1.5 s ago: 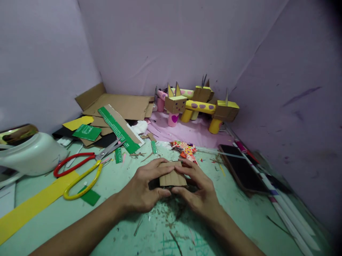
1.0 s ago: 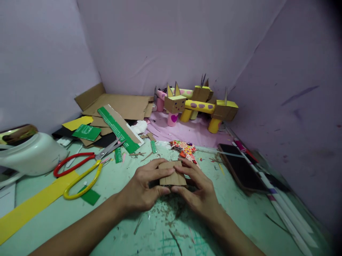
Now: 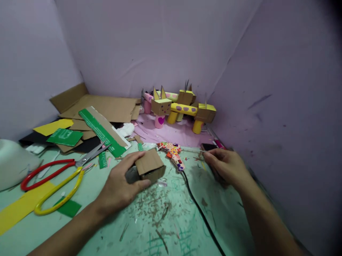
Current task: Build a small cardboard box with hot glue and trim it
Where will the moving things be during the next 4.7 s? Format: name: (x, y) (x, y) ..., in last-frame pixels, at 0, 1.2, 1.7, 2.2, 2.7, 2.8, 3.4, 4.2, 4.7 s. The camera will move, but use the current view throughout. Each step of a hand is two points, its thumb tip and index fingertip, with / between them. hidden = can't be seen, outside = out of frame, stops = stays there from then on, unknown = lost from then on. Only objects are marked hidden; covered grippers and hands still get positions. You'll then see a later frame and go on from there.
small brown cardboard box: (150, 166) (147, 163) (145, 162) stops
colorful patterned hot glue gun: (172, 153) (177, 185) (175, 185) (174, 186) (173, 185) (173, 185) (174, 185) (177, 182) (178, 180)
left hand: (148, 177)/(146, 154) (149, 175)/(140, 148) (145, 173)/(141, 148) (143, 173)/(139, 148) stops
right hand: (202, 152)/(201, 157) (174, 199)/(168, 191) (170, 197)/(166, 195) (169, 197)/(164, 193) (169, 196)/(163, 185) (169, 195)/(164, 185) (168, 196)/(165, 189) (171, 192)/(167, 184) (173, 191)/(169, 188)

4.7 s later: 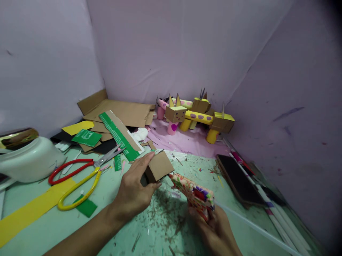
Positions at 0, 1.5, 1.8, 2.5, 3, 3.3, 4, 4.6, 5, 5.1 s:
small brown cardboard box: (159, 167) (159, 167) (158, 167) (159, 168) (160, 168) (160, 168) (162, 169) (164, 173) (167, 177) (167, 177)
colorful patterned hot glue gun: (194, 193) (198, 191) (199, 190) (196, 192) (195, 194) (194, 196) (190, 200) (201, 162) (184, 165) (183, 161)
left hand: (155, 178)/(155, 154) (156, 179)/(154, 154) (156, 179)/(153, 154) (156, 180)/(152, 154) (156, 180)/(154, 154) (157, 179)/(154, 154) (157, 180)/(157, 156) (161, 184)/(155, 155) (163, 188)/(161, 159) (162, 189)/(162, 160)
right hand: (189, 204)/(183, 200) (193, 201)/(184, 193) (193, 201)/(187, 200) (188, 204)/(185, 200) (188, 206)/(184, 202) (188, 207)/(181, 199) (184, 212)/(178, 202) (197, 171)/(198, 181) (188, 167)/(190, 165) (182, 183)/(187, 155)

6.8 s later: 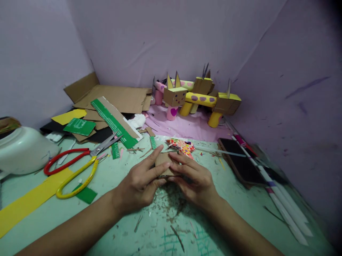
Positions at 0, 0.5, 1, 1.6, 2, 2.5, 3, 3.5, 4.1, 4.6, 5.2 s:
left hand: (160, 177)/(174, 164) (162, 177)/(174, 167) (161, 177)/(175, 167) (162, 178)/(174, 167) (163, 178)/(176, 170) (163, 179)/(169, 157) (161, 176)/(169, 163) (163, 177)/(170, 166) stops
right hand: (172, 175)/(168, 166) (171, 176)/(170, 170) (176, 179)/(173, 169) (179, 177)/(173, 170) (176, 177)/(174, 173) (169, 178)/(176, 171) (170, 178)/(176, 174) stops

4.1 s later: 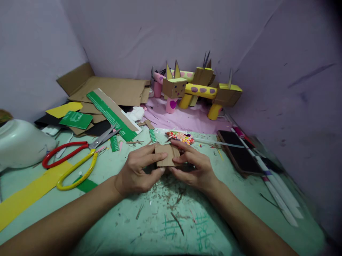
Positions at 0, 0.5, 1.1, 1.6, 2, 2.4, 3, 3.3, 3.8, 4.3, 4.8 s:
small brown cardboard box: (167, 156) (167, 156) (167, 156) (177, 169) (174, 173) (175, 167) (169, 163) (169, 164) (163, 149) (174, 157) (175, 161)
left hand: (163, 167)/(171, 158) (163, 167)/(171, 157) (162, 168)/(171, 157) (167, 161)/(174, 150) (166, 165)/(172, 156) (165, 171)/(177, 156) (161, 185)/(165, 140) (160, 161)/(161, 143) (158, 162)/(149, 129) (161, 174)/(156, 135) (154, 172)/(155, 134)
right hand: (171, 168)/(175, 166) (170, 169)/(175, 167) (170, 171)/(174, 166) (171, 197)/(175, 147) (170, 189)/(172, 157) (175, 185)/(175, 165) (179, 171)/(171, 177) (176, 170)/(170, 180) (178, 178)/(202, 144) (168, 177)/(180, 134) (172, 170)/(183, 134)

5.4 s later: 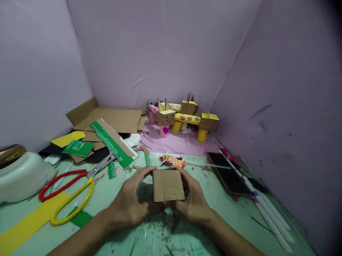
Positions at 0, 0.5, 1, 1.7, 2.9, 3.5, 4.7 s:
left hand: (154, 201)/(157, 169) (162, 203)/(163, 172) (158, 191)/(162, 173) (161, 186)/(165, 180) (158, 182)/(159, 189) (156, 177)/(156, 189) (165, 213)/(162, 164)
right hand: (165, 201)/(168, 170) (166, 198)/(162, 174) (173, 186)/(162, 169) (164, 195)/(166, 182) (165, 189)/(165, 187) (158, 220)/(161, 184) (168, 200)/(169, 174)

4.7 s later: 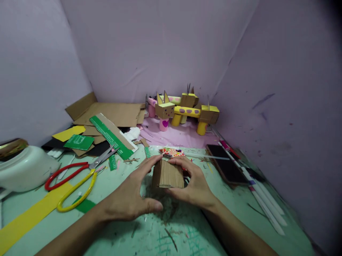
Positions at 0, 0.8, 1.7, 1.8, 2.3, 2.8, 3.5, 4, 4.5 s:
left hand: (163, 200)/(161, 156) (162, 179)/(158, 159) (160, 194)/(159, 157) (161, 196)/(160, 157) (162, 180)/(161, 161) (159, 182)/(158, 158) (164, 191)/(164, 166) (161, 200)/(157, 154) (160, 189)/(161, 161)
right hand: (166, 188)/(167, 164) (167, 192)/(164, 164) (176, 193)/(169, 165) (175, 193)/(169, 165) (172, 182)/(167, 169) (174, 186)/(166, 164) (169, 192)/(166, 169) (169, 197)/(168, 167) (165, 200)/(161, 175)

